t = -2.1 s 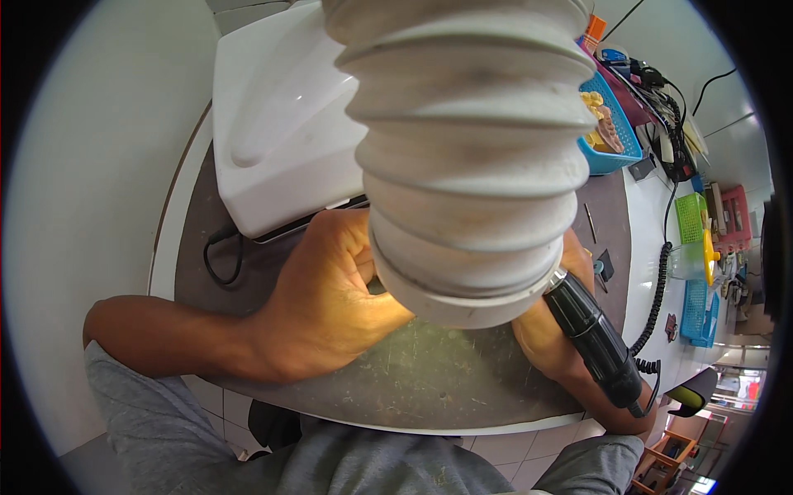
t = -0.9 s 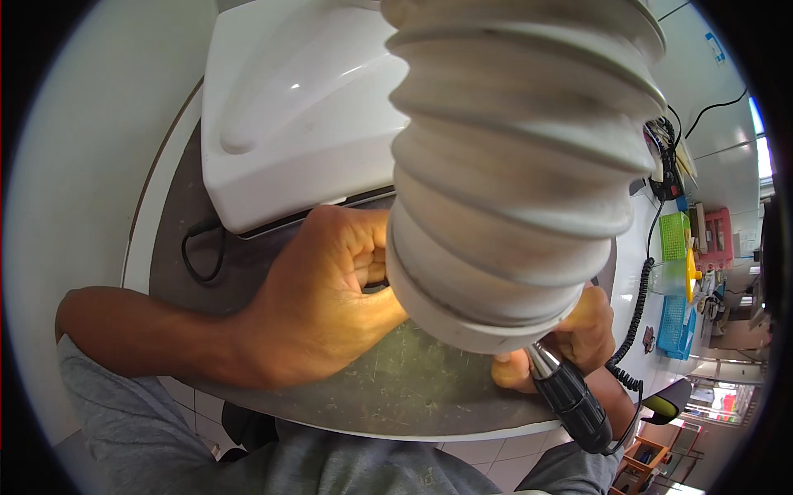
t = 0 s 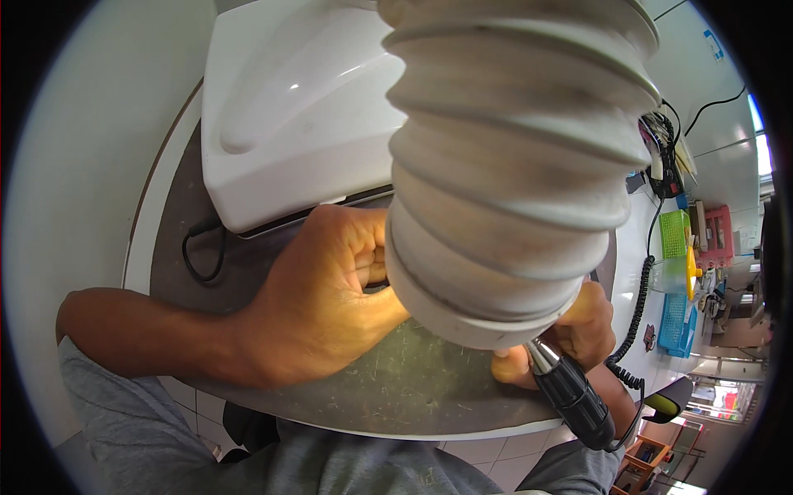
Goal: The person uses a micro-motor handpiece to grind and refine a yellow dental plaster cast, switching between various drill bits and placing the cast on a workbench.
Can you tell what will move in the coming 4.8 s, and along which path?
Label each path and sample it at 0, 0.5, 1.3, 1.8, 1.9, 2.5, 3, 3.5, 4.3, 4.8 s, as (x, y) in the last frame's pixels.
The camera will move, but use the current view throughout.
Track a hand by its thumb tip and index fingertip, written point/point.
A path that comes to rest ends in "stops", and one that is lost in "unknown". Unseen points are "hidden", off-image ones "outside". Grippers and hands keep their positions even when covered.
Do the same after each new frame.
black micro-motor handpiece: (564, 389) (565, 386) (566, 382) (599, 351) (596, 325) (580, 326) (582, 320) (587, 328) (591, 343) (565, 384)
left hand: (446, 294)/(469, 263) (445, 296)/(469, 259) (445, 296)/(465, 261) (455, 291)/(471, 230) (453, 294)/(470, 229) (449, 309)/(458, 264) (442, 297)/(446, 247) (446, 297)/(457, 251) (458, 282)/(467, 237) (454, 283)/(467, 240)
right hand: (469, 326)/(501, 301) (475, 325)/(512, 298) (477, 323)/(512, 296) (527, 306)/(559, 260) (525, 273)/(536, 231) (469, 269)/(471, 229) (479, 273)/(488, 220) (479, 279)/(487, 225) (503, 296)/(497, 237) (485, 332)/(526, 296)

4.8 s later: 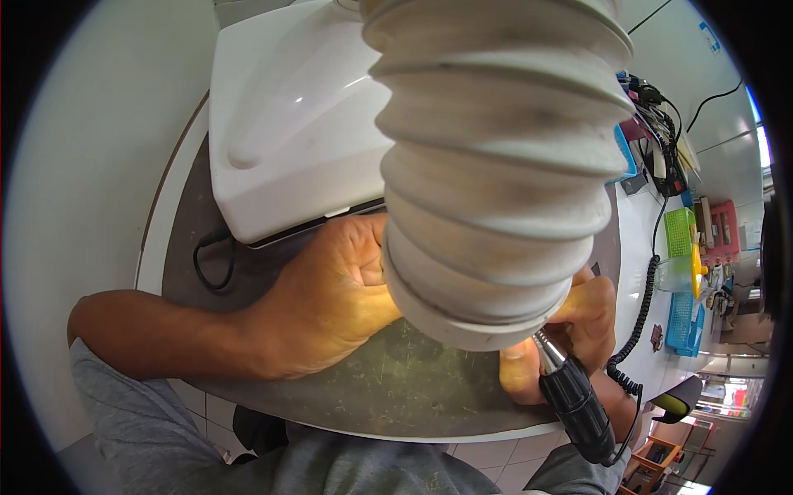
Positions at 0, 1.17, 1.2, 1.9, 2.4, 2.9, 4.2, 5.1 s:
left hand: (457, 291)/(469, 248) (453, 292)/(472, 261) stops
right hand: (488, 339)/(527, 303) (481, 335)/(515, 302) (480, 335)/(515, 302) (477, 335)/(510, 302) (479, 336)/(512, 300) (482, 339)/(518, 299) (481, 342)/(513, 302) (492, 335)/(525, 299)

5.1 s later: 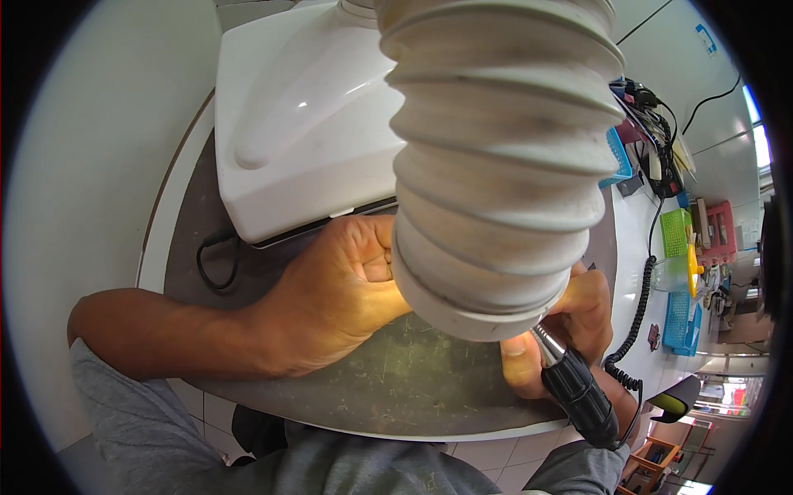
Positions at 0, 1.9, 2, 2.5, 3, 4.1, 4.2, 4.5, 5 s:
right hand: (491, 332)/(523, 296) (491, 344)/(523, 301) stops

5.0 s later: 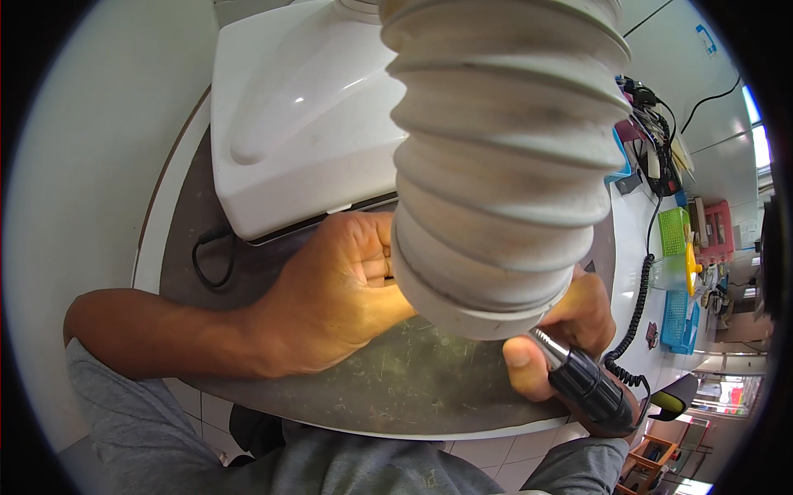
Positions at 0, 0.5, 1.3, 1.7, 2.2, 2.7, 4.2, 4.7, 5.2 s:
black micro-motor handpiece: (579, 377) (675, 352) (607, 391) (630, 448) (620, 383) (602, 369) (593, 368) stops
yellow-green bullet-tip bit: hidden (582, 346) (585, 479) (638, 412) (691, 285) (641, 259) (586, 222) stops
teal disc polishing bit: hidden (583, 278) (583, 278) (583, 278) (583, 278) (583, 278) (666, 250) (666, 250) (646, 268)
left hand: (453, 301)/(470, 267) (424, 306)/(446, 278) (471, 245)/(501, 206) (534, 428)/(571, 401) (590, 427)/(600, 393) (599, 421)/(592, 373) (589, 419)/(576, 388) (586, 418)/(575, 388) (590, 413)/(581, 381)
right hand: (493, 344)/(519, 303) (661, 328)/(621, 330) (608, 408)/(611, 372) (621, 481)/(627, 426) (650, 379)/(617, 339) (627, 362)/(605, 328) (671, 248)/(656, 229) (668, 247)/(654, 228) (645, 266)/(634, 247)

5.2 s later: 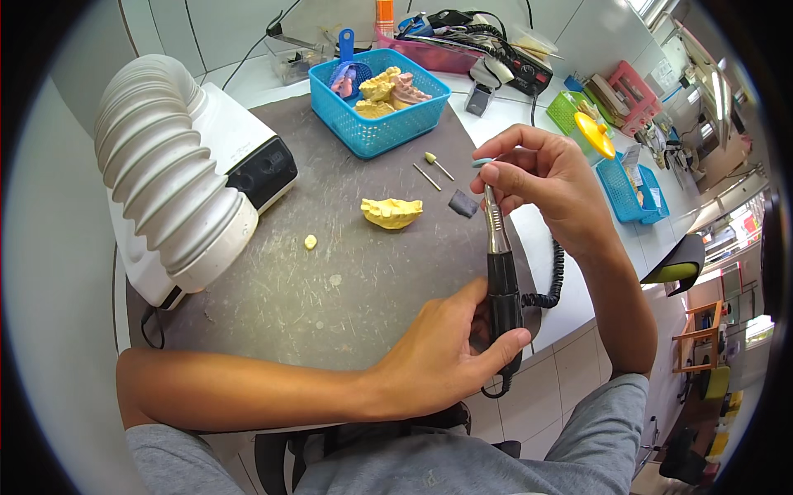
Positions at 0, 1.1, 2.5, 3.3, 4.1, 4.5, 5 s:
black micro-motor handpiece: (503, 280) (532, 266) (392, 230) (387, 239) stops
teal disc polishing bit: (483, 163) (559, 119) hidden hidden hidden hidden hidden
left hand: (526, 329)/(510, 302) (501, 321)/(497, 287) (304, 271)/(303, 226) (286, 266)/(296, 214) (301, 279)/(301, 218) (307, 280)/(299, 239) (310, 276)/(298, 246)
right hand: (483, 163)/(474, 154) (579, 204)/(516, 247) (334, 276)/(392, 240) (330, 280)/(393, 244) (329, 288)/(398, 248) unknown

